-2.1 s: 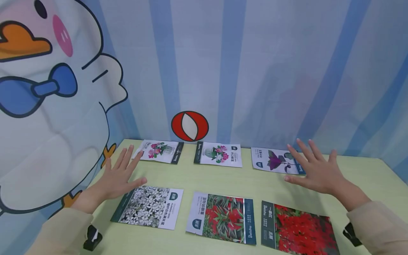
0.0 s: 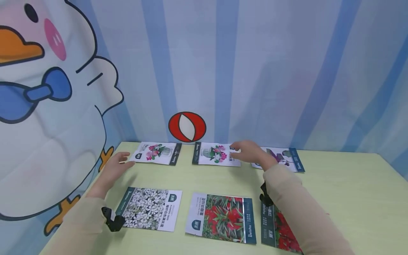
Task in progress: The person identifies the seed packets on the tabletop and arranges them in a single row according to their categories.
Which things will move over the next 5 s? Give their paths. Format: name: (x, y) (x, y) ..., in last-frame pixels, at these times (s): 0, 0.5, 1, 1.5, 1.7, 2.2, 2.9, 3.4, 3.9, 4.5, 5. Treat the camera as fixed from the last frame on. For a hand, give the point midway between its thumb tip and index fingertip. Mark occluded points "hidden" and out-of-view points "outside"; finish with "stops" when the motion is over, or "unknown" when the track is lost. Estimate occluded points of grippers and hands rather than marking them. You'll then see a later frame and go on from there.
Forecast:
left hand: (138, 155) (138, 158) (138, 158) (138, 157) (137, 155) (138, 154) (140, 153) (134, 153) (136, 153) (141, 149) (143, 146)
right hand: (227, 149) (217, 151) (203, 151) (188, 154) (188, 154) (185, 154) (180, 152) (181, 153) (181, 153) (184, 146) (180, 147)

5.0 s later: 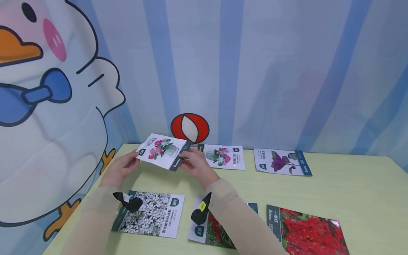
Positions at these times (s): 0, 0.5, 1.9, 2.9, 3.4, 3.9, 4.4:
pink lotus seed packet: (163, 152) (159, 151) (152, 163) (151, 173) stops
right hand: (183, 150) (171, 158) (170, 168) (169, 176) (172, 172) (183, 163) (197, 156)

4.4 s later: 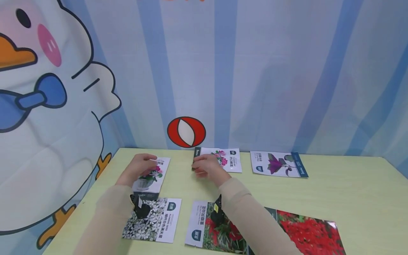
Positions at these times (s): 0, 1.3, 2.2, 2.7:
left hand: (160, 157) (184, 158) (194, 157) (195, 162)
right hand: (194, 160) (232, 152) (234, 152) (236, 152)

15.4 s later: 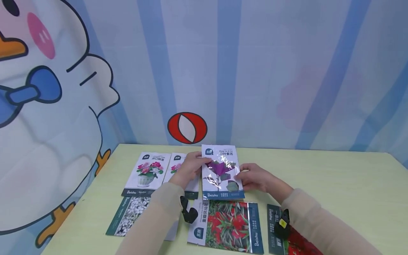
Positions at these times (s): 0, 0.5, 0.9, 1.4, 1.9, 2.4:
left hand: (210, 154) (205, 152) (205, 153) (203, 153) (203, 151) (196, 150)

